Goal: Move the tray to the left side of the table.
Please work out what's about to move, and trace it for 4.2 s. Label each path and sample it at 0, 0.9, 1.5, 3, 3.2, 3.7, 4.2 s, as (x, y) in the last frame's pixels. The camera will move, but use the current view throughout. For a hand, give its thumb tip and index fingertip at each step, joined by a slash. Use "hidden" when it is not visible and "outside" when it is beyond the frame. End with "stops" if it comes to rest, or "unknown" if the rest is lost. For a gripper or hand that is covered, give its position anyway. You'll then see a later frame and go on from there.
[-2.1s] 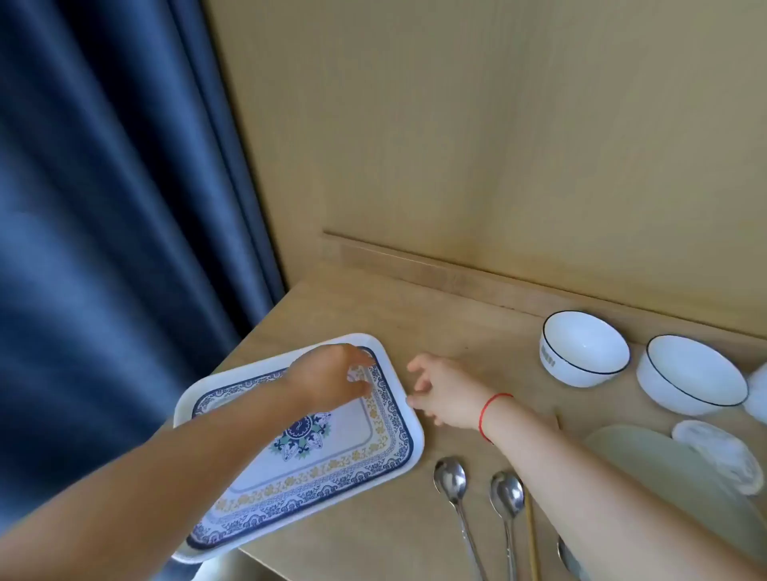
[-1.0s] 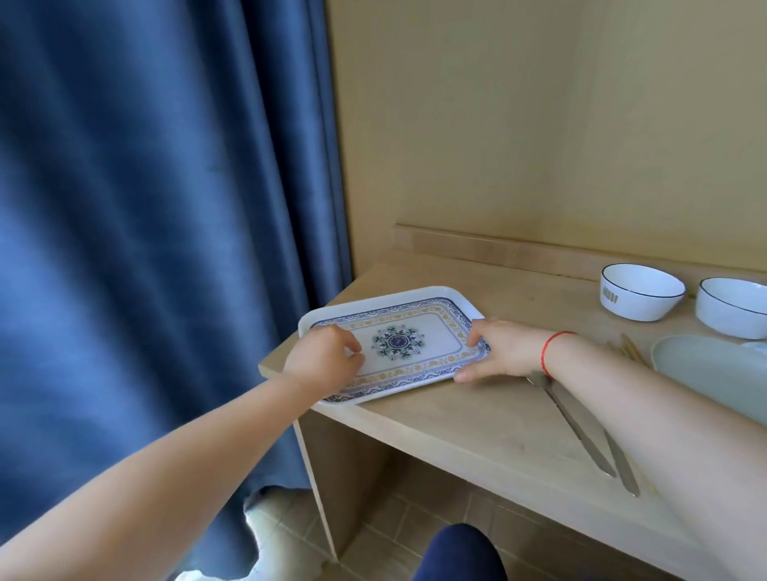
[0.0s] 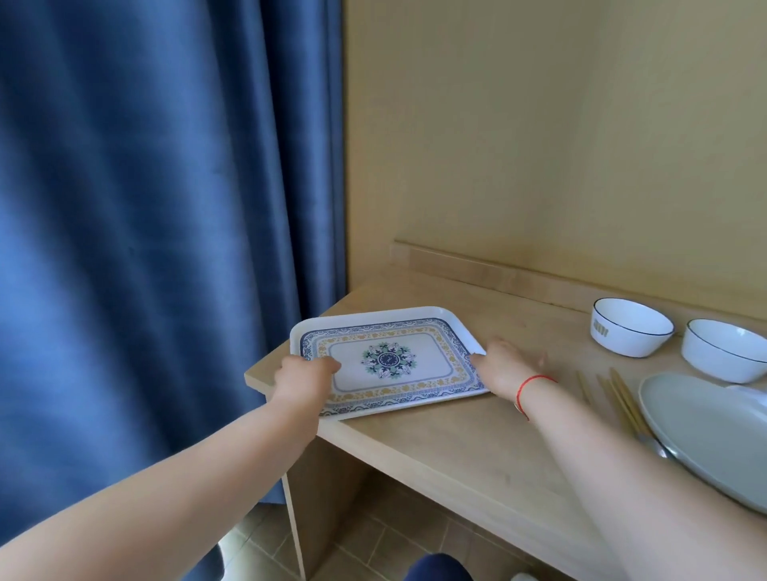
blue patterned white tray: (387, 361) (405, 353) (407, 340) (431, 302) stops
left hand: (335, 359)/(317, 359) (354, 338)/(343, 339) (345, 319)/(344, 319) (377, 279)/(369, 278) (378, 279)/(376, 278) (403, 296)/(392, 281) (415, 304)/(395, 303)
right hand: (478, 350)/(489, 357) (516, 371)/(519, 370) (509, 365)/(507, 365) (494, 333)/(496, 326) (494, 329)/(495, 324) (475, 340)/(479, 324) (468, 343)/(477, 326)

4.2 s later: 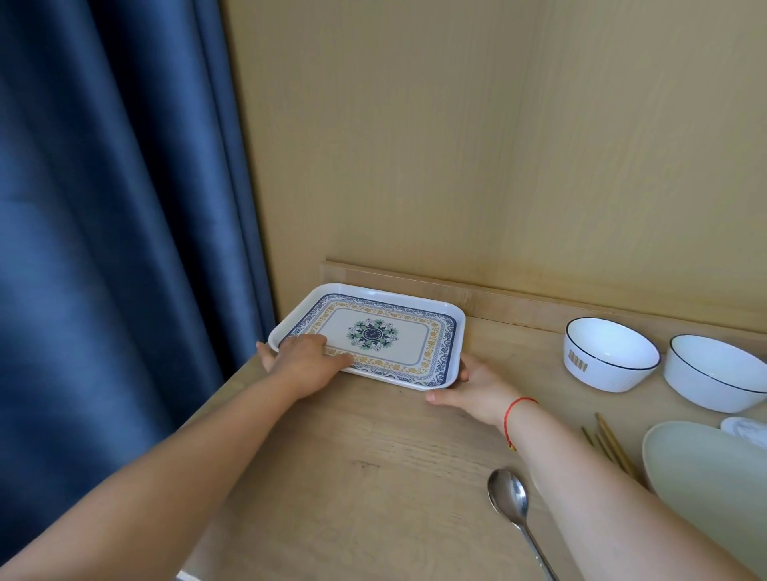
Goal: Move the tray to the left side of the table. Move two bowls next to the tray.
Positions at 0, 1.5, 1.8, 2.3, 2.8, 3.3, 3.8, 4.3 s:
left hand: (351, 350)/(327, 347) (597, 430)/(563, 388) (660, 454)/(620, 411) (691, 468)/(661, 461) (652, 396)/(617, 387) (589, 351)/(574, 354) (591, 346)/(569, 357) (591, 344)/(575, 356)
right hand: (422, 404)/(431, 370) (659, 459)/(644, 379) (759, 491)/(735, 405) outside outside outside (750, 378)/(763, 391) (717, 385)/(729, 346)

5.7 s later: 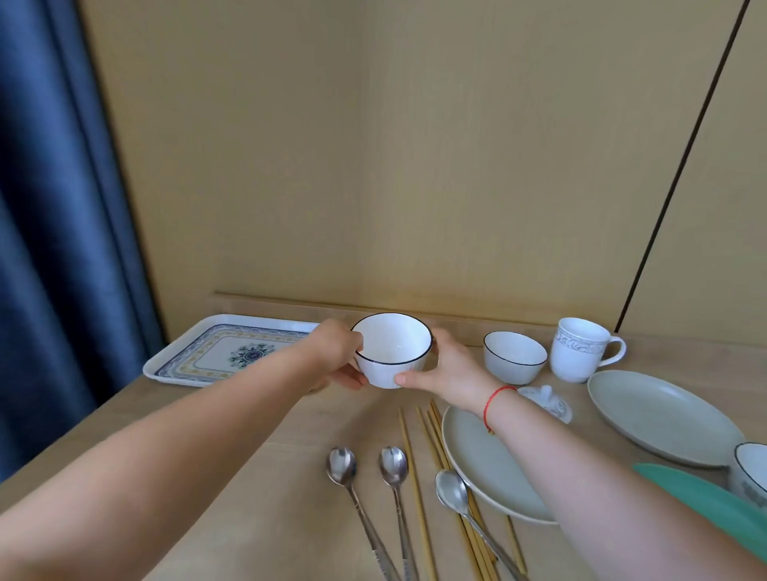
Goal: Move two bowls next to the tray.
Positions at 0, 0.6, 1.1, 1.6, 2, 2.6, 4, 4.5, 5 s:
larger white black-rimmed bowl: (391, 349) (263, 370) (159, 403) (143, 403) (149, 397) (145, 393) (138, 392) stops
smaller white black-rimmed bowl: (514, 357) (514, 357) (514, 357) (514, 357) (514, 357) (514, 357) (514, 357) (512, 360) (498, 341)
left hand: (356, 345)/(360, 351) (208, 345)/(226, 362) (79, 388)/(105, 400) (79, 404)/(102, 403) (83, 396)/(105, 394) (73, 370)/(70, 366) (473, 334)/(468, 341) (488, 342)/(475, 344) (472, 336)/(484, 340)
right hand: (394, 377)/(416, 329) (249, 406)/(282, 355) (126, 447)/(177, 393) (99, 447)/(156, 388) (106, 432)/(157, 380) (124, 420)/(180, 366) (539, 356)/(555, 335) (513, 374)/(530, 363) (491, 360)/(510, 339)

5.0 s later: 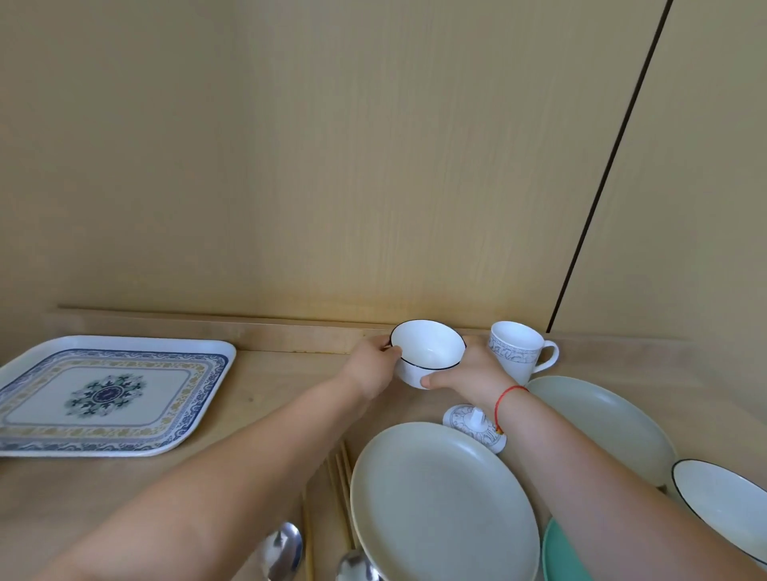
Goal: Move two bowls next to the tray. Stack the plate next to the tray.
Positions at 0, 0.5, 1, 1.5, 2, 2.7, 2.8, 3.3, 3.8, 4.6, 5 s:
smaller white black-rimmed bowl: (427, 352) (340, 355) (170, 415) (41, 491) (3, 499) outside stops
round pale grey plate: (443, 509) (443, 509) (443, 509) (443, 509) (443, 509) (443, 509) (443, 509) (443, 509) (439, 501) (346, 393) (303, 384)
left hand: (394, 353)/(409, 357) (286, 356)/(302, 364) (52, 443)/(78, 443) outside outside outside outside (309, 523)/(320, 496) (348, 502)/(344, 501) (256, 402)/(272, 408) (232, 397)/(246, 389)
right hand: (415, 384)/(439, 351) (314, 407)/(345, 353) (80, 511)/(170, 411) outside/(48, 483) outside/(5, 484) outside/(72, 457) (36, 574)/(103, 470) (450, 534)/(458, 479) (520, 527)/(509, 490) (407, 416)/(401, 391) (350, 400)/(362, 378)

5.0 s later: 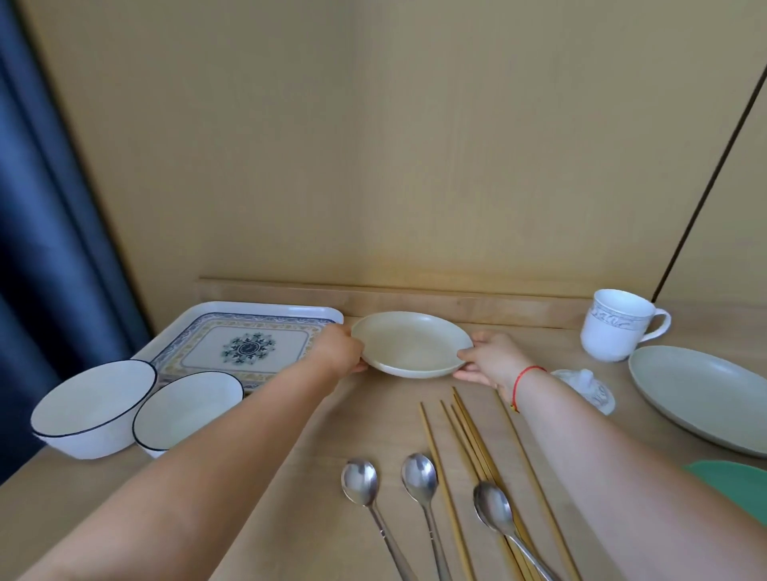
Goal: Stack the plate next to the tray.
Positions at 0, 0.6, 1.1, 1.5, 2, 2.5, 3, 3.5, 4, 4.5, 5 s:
round pale grey plate: (411, 344) (401, 345) (395, 345) stops
white patterned mug lid: (584, 389) (584, 389) (584, 389) (584, 389) (584, 389) (584, 389) (583, 390) (585, 384) (571, 380) (567, 361) (530, 340)
left hand: (354, 352)/(364, 347) (336, 349)/(342, 353) (332, 353)/(335, 354) (339, 348)/(337, 346) (530, 396)/(520, 382) (576, 419)/(562, 414) (559, 394)/(559, 390) (578, 402)/(552, 370) (590, 415)/(570, 383) (594, 390)/(543, 340) (558, 366)/(509, 326)
right hand: (458, 359)/(464, 340) (451, 352)/(445, 343) (447, 358)/(440, 345) (449, 349)/(454, 334) (571, 410)/(565, 374) (655, 412)/(648, 396) (592, 385)/(593, 383) (590, 370)/(590, 373) (564, 362)/(565, 364) (611, 312)/(603, 305) (587, 324)/(635, 304)

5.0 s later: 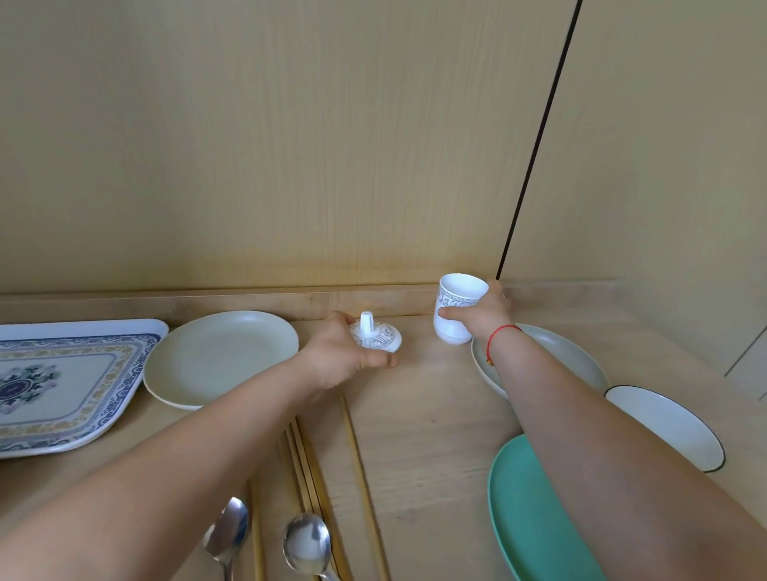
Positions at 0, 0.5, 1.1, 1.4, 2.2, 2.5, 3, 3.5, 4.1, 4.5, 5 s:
white patterned mug lid: (373, 335) (352, 332) (262, 335) (124, 352) outside outside (27, 388) (91, 405) (115, 404) stops
white patterned mug: (459, 308) (452, 300) (354, 325) (236, 384) (77, 472) (81, 472) (77, 486) (77, 486) (77, 486) (81, 487) (86, 494)
left hand: (397, 361)/(356, 322) (376, 358)/(342, 315) (295, 370)/(255, 314) (173, 396)/(147, 353) outside outside (50, 440)/(21, 353) (121, 459)/(89, 361) (141, 461)/(105, 365) (53, 493)/(33, 462) (68, 534)/(66, 447)
right hand: (433, 311)/(477, 287) (426, 299)/(473, 281) (325, 336)/(373, 277) (203, 405)/(264, 318) (37, 492)/(131, 391) (36, 490)/(140, 391) (154, 370)/(183, 332) (146, 372)/(142, 369) (166, 392)/(164, 370) (190, 387)/(191, 373) (186, 419)/(197, 424)

